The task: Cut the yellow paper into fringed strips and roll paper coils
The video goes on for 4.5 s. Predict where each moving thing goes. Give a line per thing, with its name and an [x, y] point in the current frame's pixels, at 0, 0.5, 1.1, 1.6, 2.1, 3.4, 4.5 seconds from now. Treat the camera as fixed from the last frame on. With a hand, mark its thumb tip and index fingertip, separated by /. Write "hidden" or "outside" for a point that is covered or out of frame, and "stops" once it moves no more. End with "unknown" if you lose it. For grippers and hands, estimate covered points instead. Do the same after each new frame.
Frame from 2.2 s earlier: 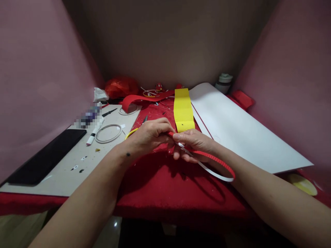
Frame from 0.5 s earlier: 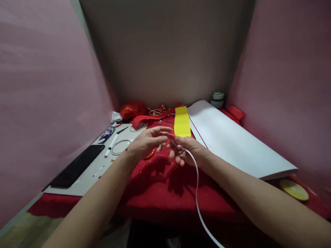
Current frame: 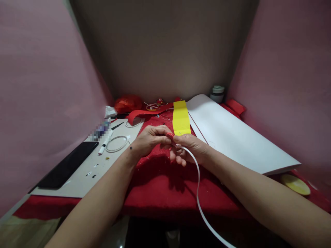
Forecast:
red and white fringed paper strip: [172, 138] [168, 142] [168, 145] stops
left hand: [173, 141]/[173, 142] [169, 144]/[169, 145] [170, 146]/[169, 149] [170, 148]/[170, 149] [166, 146]/[167, 148] [169, 147]/[169, 148] [171, 148]/[171, 149]
right hand: [170, 135]/[165, 148] [168, 143]/[166, 155] [166, 144]/[166, 159] [170, 143]/[169, 156] [168, 147]/[167, 160] [169, 145]/[167, 157] [169, 148]/[168, 157]

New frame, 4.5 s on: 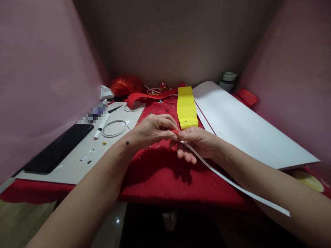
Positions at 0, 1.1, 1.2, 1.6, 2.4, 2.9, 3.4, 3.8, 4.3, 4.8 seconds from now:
left hand: [179, 136]/[179, 137] [177, 136]/[176, 138] [178, 136]/[176, 139] [176, 138]/[178, 138] [177, 138]/[175, 142] [177, 133]/[177, 133] [173, 133]/[173, 136] [174, 132]/[175, 133] [176, 136]/[174, 137] [174, 137]/[172, 142]
right hand: [177, 135]/[175, 146] [176, 137]/[174, 147] [175, 136]/[174, 148] [176, 136]/[175, 145] [177, 136]/[175, 148] [179, 130]/[174, 143] [178, 134]/[176, 147] [177, 134]/[175, 144] [180, 134]/[175, 149] [176, 134]/[174, 152]

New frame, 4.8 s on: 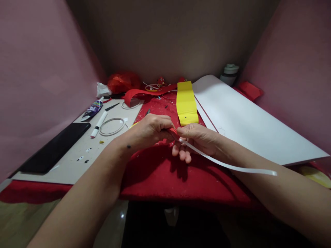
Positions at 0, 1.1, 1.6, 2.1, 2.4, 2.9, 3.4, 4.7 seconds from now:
left hand: [173, 134]/[172, 139] [175, 133]/[173, 134] [174, 134]/[172, 136] [177, 137]/[173, 142] [175, 132]/[176, 132] [175, 136]/[176, 139] [175, 130]/[174, 131] [172, 134]/[170, 137]
right hand: [175, 131]/[173, 150] [178, 129]/[174, 144] [176, 133]/[173, 143] [172, 135]/[173, 146] [176, 131]/[171, 137] [174, 137]/[174, 143] [178, 130]/[172, 136] [174, 135]/[172, 140]

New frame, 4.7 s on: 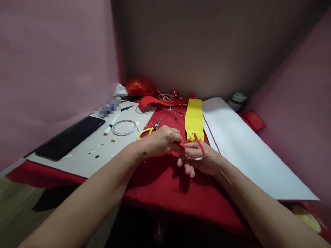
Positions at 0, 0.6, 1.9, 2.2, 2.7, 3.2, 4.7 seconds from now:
left hand: [181, 148]/[179, 150] [184, 148]/[183, 149] [182, 148]/[180, 150] [185, 148]/[183, 150] [181, 148]/[179, 151] [184, 149]/[185, 146] [180, 146]/[181, 149]
right hand: [185, 150]/[180, 154] [187, 148]/[181, 152] [186, 148]/[180, 155] [188, 148]/[180, 154] [185, 146]/[181, 154] [191, 143]/[181, 150] [189, 148]/[178, 153]

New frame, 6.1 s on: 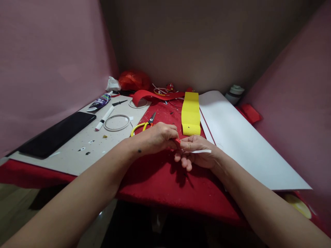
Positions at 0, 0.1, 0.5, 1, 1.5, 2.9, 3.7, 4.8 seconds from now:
red and white fringed paper strip: [178, 142] [178, 142] [180, 137] [178, 140] [179, 137] [178, 139] [181, 135] [181, 136]
left hand: [179, 143]/[174, 148] [179, 144]/[174, 149] [178, 138]/[178, 140] [175, 140]/[174, 144] [174, 138]/[174, 142] [177, 141]/[175, 145] [178, 137]/[178, 139] [178, 139]/[178, 140]
right hand: [181, 146]/[178, 152] [179, 145]/[177, 152] [186, 140]/[179, 146] [181, 142]/[177, 149] [184, 141]/[178, 149] [182, 141]/[179, 151] [186, 138]/[178, 144] [186, 138]/[175, 144]

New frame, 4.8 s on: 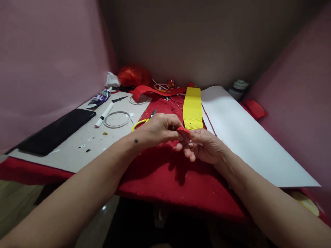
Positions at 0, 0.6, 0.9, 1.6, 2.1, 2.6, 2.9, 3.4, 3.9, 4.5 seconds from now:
left hand: [180, 135]/[180, 137] [181, 134]/[182, 137] [179, 134]/[178, 137] [178, 137]/[175, 141] [179, 134]/[179, 138] [176, 133]/[177, 138] [181, 133]/[182, 136] [179, 134]/[177, 138] stops

